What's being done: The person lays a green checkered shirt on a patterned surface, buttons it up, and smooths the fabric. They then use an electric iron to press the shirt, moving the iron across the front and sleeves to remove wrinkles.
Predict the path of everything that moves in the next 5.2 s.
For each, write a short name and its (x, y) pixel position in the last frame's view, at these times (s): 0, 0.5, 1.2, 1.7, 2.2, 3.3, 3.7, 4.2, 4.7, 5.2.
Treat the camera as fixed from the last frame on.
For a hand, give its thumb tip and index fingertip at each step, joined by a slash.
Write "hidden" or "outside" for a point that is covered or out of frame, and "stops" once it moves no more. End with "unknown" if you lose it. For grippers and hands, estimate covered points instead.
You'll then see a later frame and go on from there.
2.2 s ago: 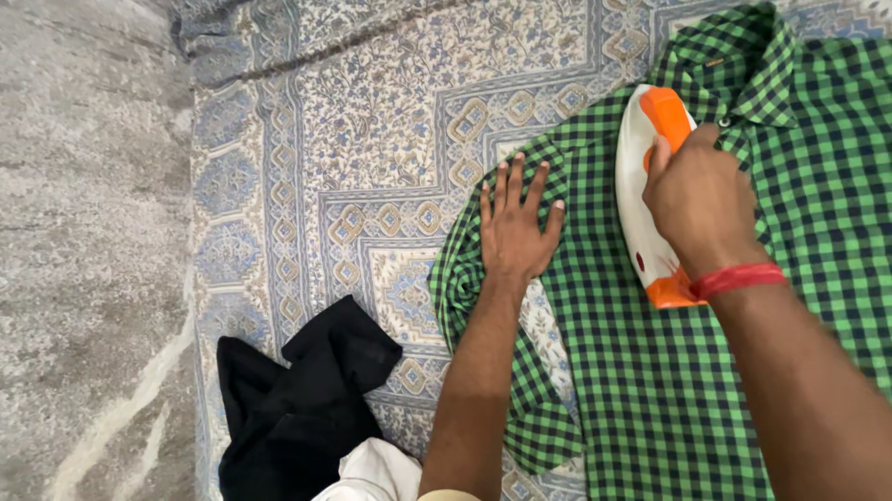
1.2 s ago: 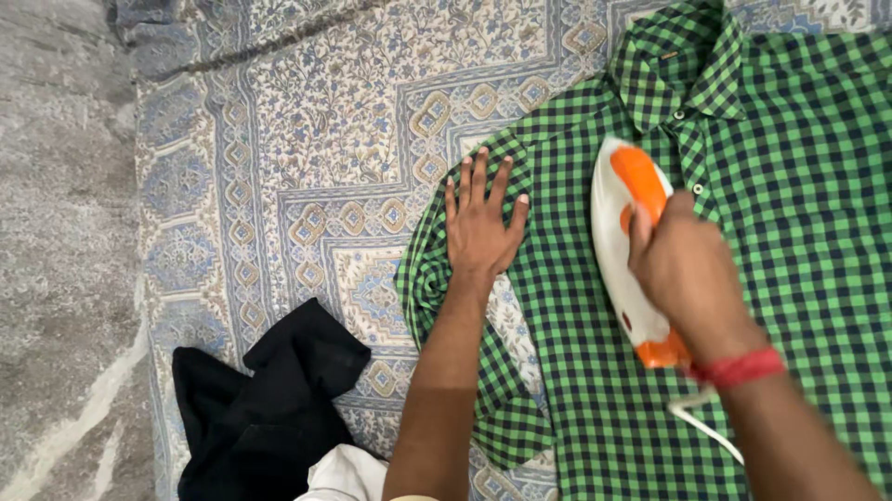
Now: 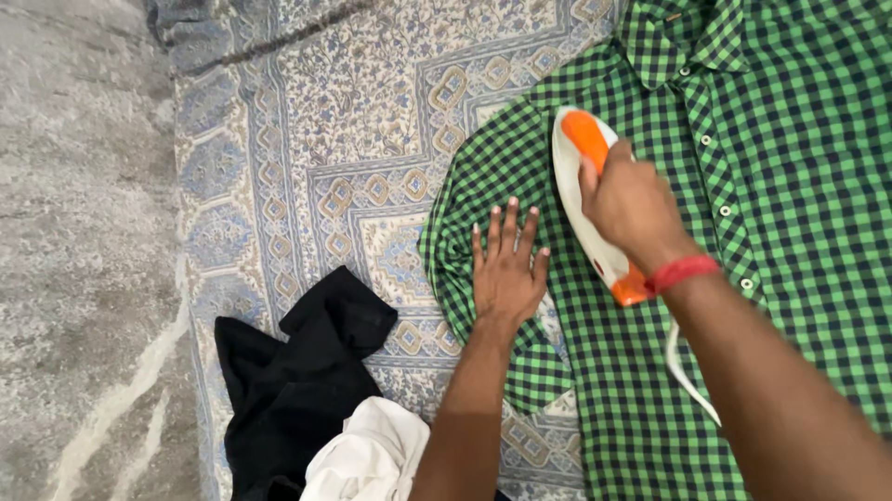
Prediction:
white and orange electric iron: (599, 205) (599, 208) (625, 190) (654, 221) (669, 278) (644, 221) (635, 318) (611, 338) (597, 352) (576, 324)
left hand: (544, 249)/(531, 209) (542, 249)/(530, 210) (542, 248)/(531, 208) (540, 243)/(528, 205) (541, 245)/(530, 206) (537, 245)/(527, 205) (536, 244)/(525, 206) (528, 244)/(520, 204) (517, 243)/(519, 201) (518, 337)/(512, 296)
right hand: (586, 163)/(620, 163) (585, 164)/(621, 165) (615, 142)/(655, 142) (656, 175)/(692, 183) (670, 229)/(706, 243) (640, 178)/(676, 182) (622, 287)/(650, 290) (591, 311)/(621, 300) (576, 320)/(610, 315) (565, 295)/(599, 289)

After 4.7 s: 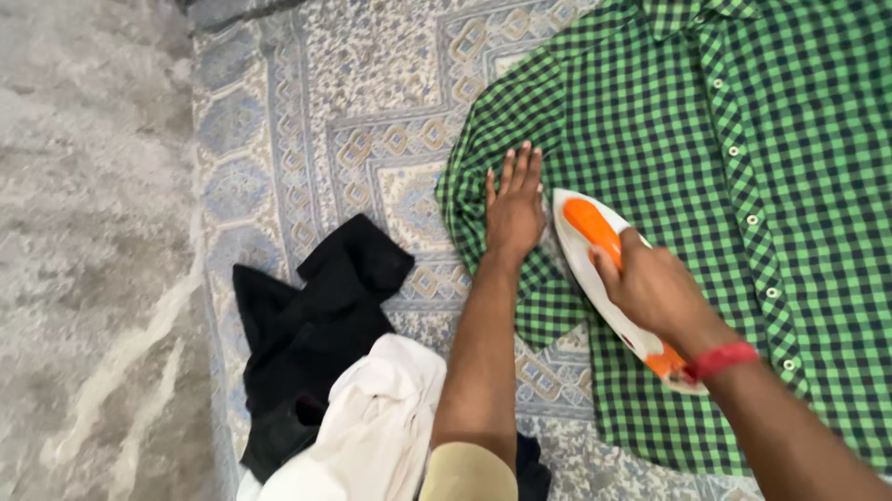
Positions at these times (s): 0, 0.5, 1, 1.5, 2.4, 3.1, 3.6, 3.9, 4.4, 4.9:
white and orange electric iron: (616, 280) (595, 257) (602, 290) (607, 339) (618, 397) (629, 417) (627, 372) (631, 426) (638, 411) (639, 385)
left hand: (534, 190)/(536, 148) (536, 278)/(530, 239) (520, 279)/(514, 238) (551, 303)/(548, 266) (564, 305)/(566, 273) (570, 304)/(567, 271) (576, 309)/(574, 276) (575, 335)/(570, 298) (581, 392)/(577, 349) (587, 379)/(585, 340)
right hand: (596, 248)/(627, 246) (584, 227)/(616, 224) (590, 257)/(622, 253) (598, 312)/(631, 308) (611, 379)/(637, 374) (618, 396)/(634, 399) (613, 350)/(624, 356) (618, 402)/(631, 404) (623, 387)/(636, 389) (625, 359)/(638, 360)

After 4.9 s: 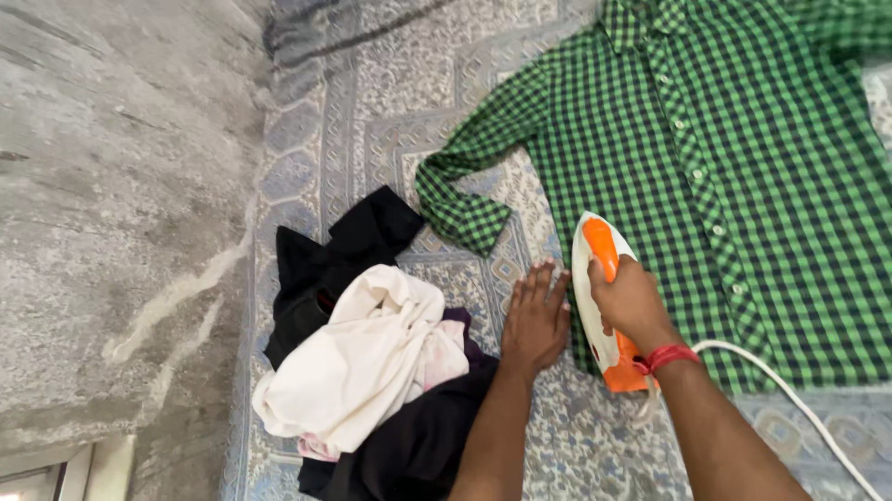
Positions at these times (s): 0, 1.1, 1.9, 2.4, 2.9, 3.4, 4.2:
white and orange electric iron: (608, 298) (619, 333) (645, 332) (672, 351) (685, 363) (702, 374) outside
left hand: (566, 306)/(564, 271) (572, 317)/(569, 275) (567, 314)/(566, 274) (567, 312)/(569, 273) (631, 334)/(617, 292) (630, 336)/(614, 294) (814, 363)/(837, 329)
right hand: (592, 265)/(609, 281) (605, 303)/(625, 316) (634, 301)/(656, 308) (661, 314)/(688, 320) (680, 326)/(707, 333) (687, 346)/(705, 359) outside

